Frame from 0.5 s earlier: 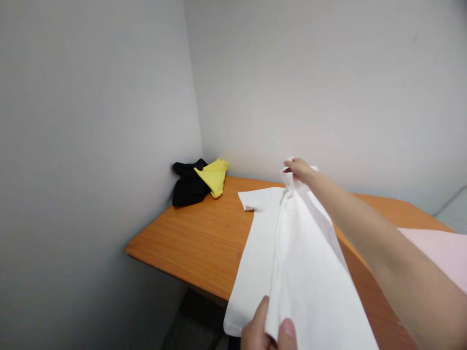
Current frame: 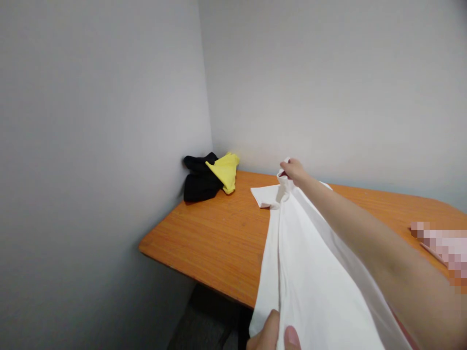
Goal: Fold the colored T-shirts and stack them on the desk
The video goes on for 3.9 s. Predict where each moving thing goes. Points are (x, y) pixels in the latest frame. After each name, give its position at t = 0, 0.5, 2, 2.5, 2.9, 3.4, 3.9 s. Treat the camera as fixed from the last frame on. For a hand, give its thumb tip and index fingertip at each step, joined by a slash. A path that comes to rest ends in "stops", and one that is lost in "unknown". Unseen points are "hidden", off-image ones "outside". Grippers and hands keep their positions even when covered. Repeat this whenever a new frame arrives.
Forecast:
white T-shirt: (310, 272) (307, 266) (345, 299) (353, 319) (354, 296) (356, 272) (444, 281)
right hand: (277, 165)/(279, 170) (290, 192)/(288, 189) unknown

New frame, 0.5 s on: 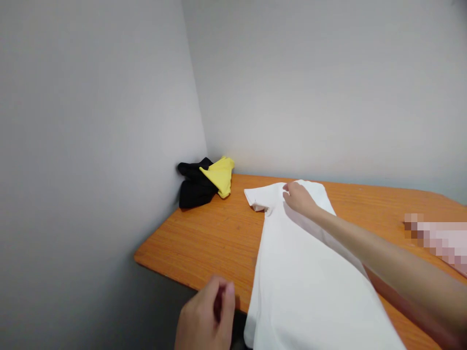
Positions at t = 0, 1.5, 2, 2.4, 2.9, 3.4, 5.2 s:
white T-shirt: (306, 267) (338, 300) (345, 320) (346, 296) (346, 271) (427, 277) hidden
left hand: (234, 285)/(234, 301) (265, 285)/(264, 293) outside unknown

